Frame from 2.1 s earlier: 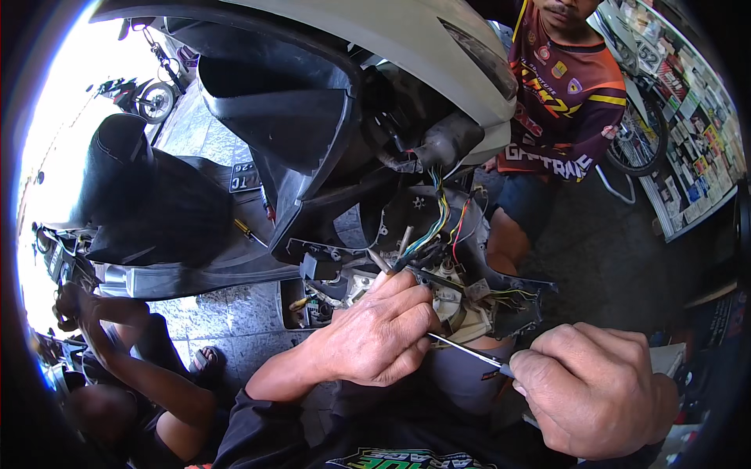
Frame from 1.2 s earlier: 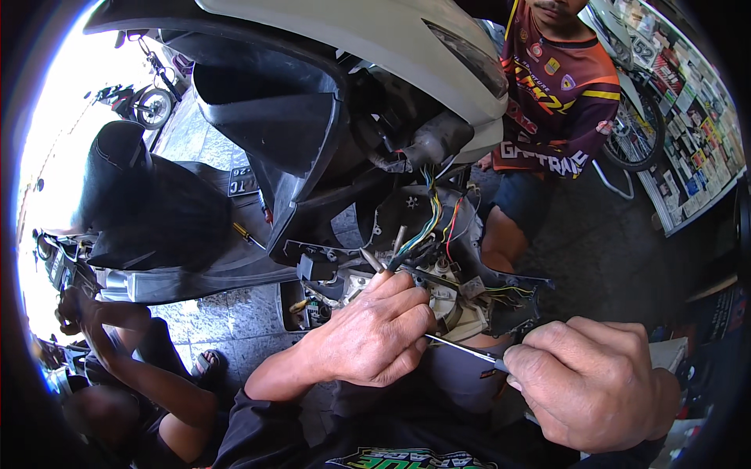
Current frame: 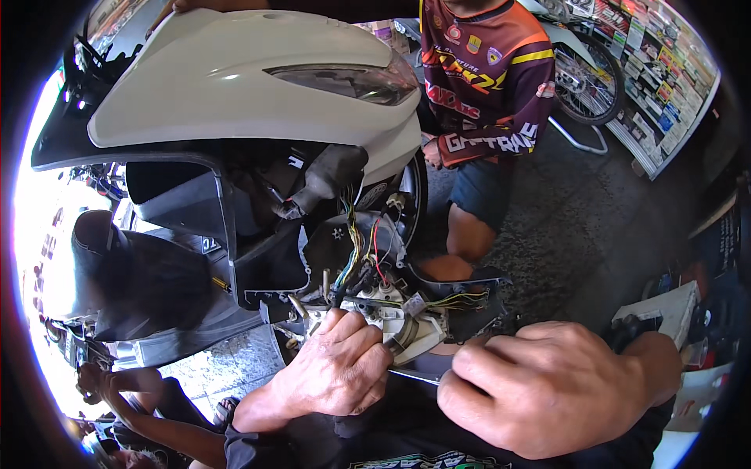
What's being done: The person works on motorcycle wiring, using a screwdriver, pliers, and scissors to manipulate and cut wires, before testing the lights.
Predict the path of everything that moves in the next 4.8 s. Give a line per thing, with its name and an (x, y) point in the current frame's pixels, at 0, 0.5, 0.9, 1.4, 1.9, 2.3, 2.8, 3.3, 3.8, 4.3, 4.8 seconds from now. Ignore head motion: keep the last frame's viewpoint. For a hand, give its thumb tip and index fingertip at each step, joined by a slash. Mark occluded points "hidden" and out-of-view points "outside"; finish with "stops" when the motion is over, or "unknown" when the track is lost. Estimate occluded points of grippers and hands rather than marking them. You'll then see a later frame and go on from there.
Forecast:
small dark-handled screwdriver: (432, 380) (568, 289) hidden hidden hidden hidden hidden hidden hidden hidden hidden
speedometer housing with wiring harness: (373, 314) (367, 322) (369, 320) (371, 344) (379, 316) (385, 312) (381, 323) (384, 310) (385, 316) (380, 321) (403, 311)
left hand: (381, 376)/(380, 359) (351, 385)/(341, 374) (347, 384)/(340, 376) (322, 398)/(333, 375) (361, 268)/(356, 243) (363, 276)/(352, 239) (381, 268)/(376, 245) (330, 264)/(324, 239) (307, 265)/(287, 210) (282, 258)/(262, 207) (373, 272)/(320, 189)
right hand: (476, 401)/(466, 385) (568, 301)/(568, 300) (511, 355)/(513, 354) (528, 302)/(525, 301) (402, 213)/(419, 241) (388, 259)/(390, 236) (393, 277)/(392, 252) (583, 224)/(575, 215) (493, 351)/(490, 352) (516, 345)/(515, 345) (517, 336)/(522, 334)

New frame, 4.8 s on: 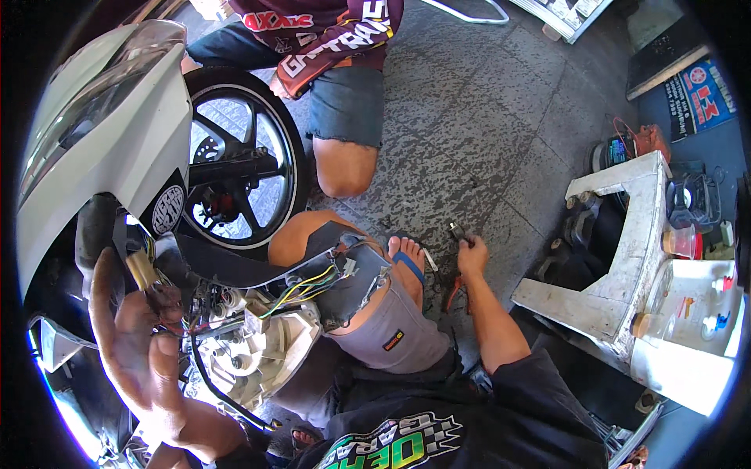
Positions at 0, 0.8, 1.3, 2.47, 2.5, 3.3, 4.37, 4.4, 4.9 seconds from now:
speedometer housing with wiring harness: (246, 334) (234, 343) (243, 336) (226, 323) (223, 317) (238, 332) (250, 312) (253, 315) (278, 302)
short jumper wire with brass terminals: (459, 232) (453, 235) (411, 226) (375, 303) (368, 301) (211, 310) (203, 280) (204, 281) hidden
left hand: (164, 333)/(106, 254) (132, 372)/(122, 340) (161, 384)/(150, 343) (321, 349)/(315, 318) (315, 347)/(312, 318) (218, 359)/(194, 319) (216, 348)/(197, 323) (211, 341)/(194, 319) (177, 279)/(173, 267)
right hand: (462, 241)/(468, 237) (446, 241)/(464, 229) (401, 236)/(395, 212) (383, 319)/(384, 305) (378, 322)/(375, 305) (203, 333)/(197, 317) (169, 274)/(163, 247) (166, 274)/(160, 244) (164, 256)/(175, 240)

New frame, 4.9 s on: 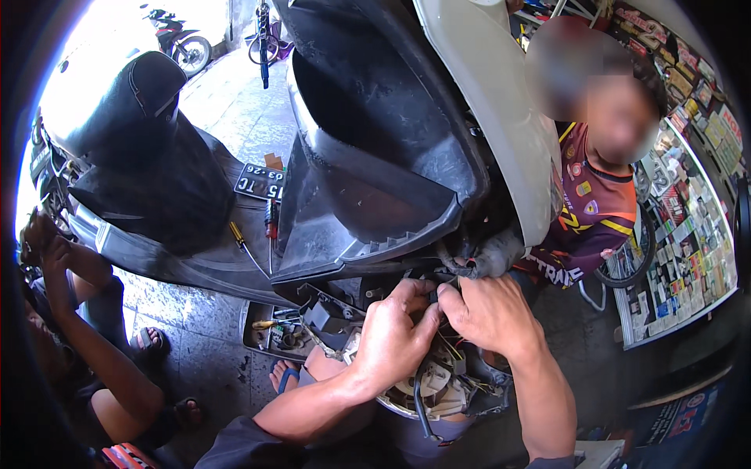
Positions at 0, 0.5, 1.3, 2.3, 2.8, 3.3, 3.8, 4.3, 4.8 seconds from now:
short jumper wire with brass terminals: hidden hidden hidden (506, 314) (522, 316) (526, 314) (524, 310) (552, 328) (554, 364)
left hand: (438, 304)/(430, 290) (438, 294)/(431, 280) (439, 293)/(431, 281) (460, 352)/(458, 321) (477, 340)/(477, 324) (478, 341)/(479, 332) (476, 342)/(476, 336) (478, 353)/(476, 351) (446, 379)/(461, 364)
right hand: (446, 284)/(455, 285) (451, 285)/(453, 280) (450, 282)/(451, 282) (492, 343)/(488, 329) (504, 345)/(503, 334) (509, 346)/(508, 335) (509, 342)/(506, 329) (566, 329)/(541, 329) (571, 382)/(547, 380)

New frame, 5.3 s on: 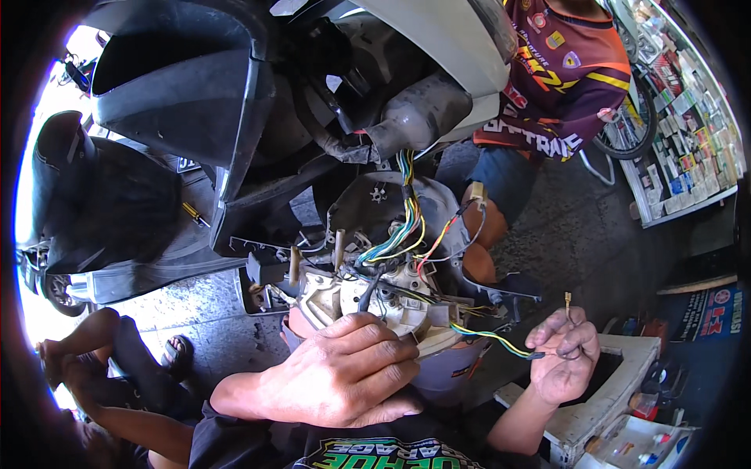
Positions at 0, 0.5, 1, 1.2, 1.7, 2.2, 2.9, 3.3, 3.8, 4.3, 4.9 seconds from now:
left hand: (413, 409)/(414, 365) (418, 411)/(419, 368) (422, 405)/(415, 370) (424, 403)/(417, 368) (427, 400)/(416, 366) (402, 357)/(402, 338) (398, 377)/(398, 353) (380, 337)/(379, 321) (367, 336)/(362, 320) (382, 336)/(396, 312) (385, 359)/(391, 339)
right hand: (570, 350)/(560, 346) (556, 315)/(548, 311) (581, 311)/(585, 294) (456, 328)/(448, 291) (495, 329)/(507, 305) (485, 343)/(497, 319) (433, 392)/(459, 369) (424, 402)/(451, 381) (429, 397)/(458, 377) (420, 403)/(444, 390) (422, 356)/(432, 346)

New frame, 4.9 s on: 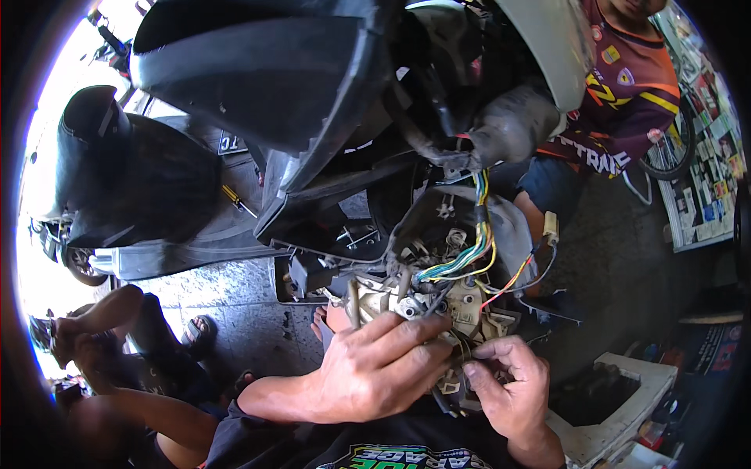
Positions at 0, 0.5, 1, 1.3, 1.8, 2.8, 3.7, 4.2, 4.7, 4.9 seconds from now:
left hand: (431, 365)/(443, 347) (428, 371)/(429, 353) (401, 357)/(405, 344) (394, 353)/(398, 348) (404, 336)/(416, 322) (441, 324)/(438, 334) (451, 348)/(446, 351) (448, 347)/(439, 348) (402, 313)/(378, 278) (431, 304)/(412, 263)
right hand: (466, 364)/(477, 356) (491, 356)/(507, 344) (493, 355)/(510, 342) (498, 352)/(516, 337) (473, 362)/(490, 350) (481, 358)/(486, 349) (477, 353)/(482, 352) (485, 360)/(494, 364) (491, 348)/(497, 343) (483, 354)/(487, 349)

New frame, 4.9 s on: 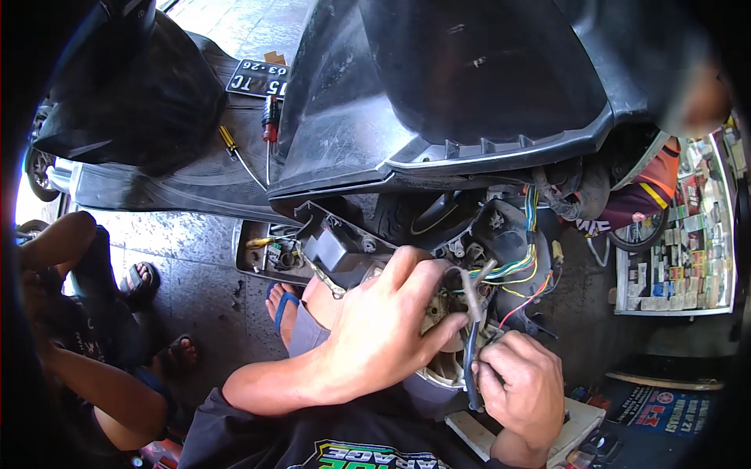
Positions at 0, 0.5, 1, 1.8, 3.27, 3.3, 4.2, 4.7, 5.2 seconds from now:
speedometer housing with wiring harness: (446, 307) (432, 308) (432, 302) (449, 310) (461, 320) (462, 321) (463, 316) (476, 309) (430, 297)
left hand: (448, 314)/(444, 273) (415, 327)/(425, 299) (420, 333)/(429, 309) (417, 339)/(425, 313) (435, 306)/(454, 288) (436, 306)/(454, 289) (439, 308)/(455, 291) (438, 367)/(484, 338) (406, 348)/(420, 324)
right hand: (480, 367)/(486, 362) (457, 307)/(466, 293) (456, 288)/(466, 293) (519, 309)/(511, 325) (486, 361)/(509, 335) (475, 373)/(504, 345) (482, 370)/(502, 352) (465, 376)/(483, 367) (422, 351)/(453, 343)

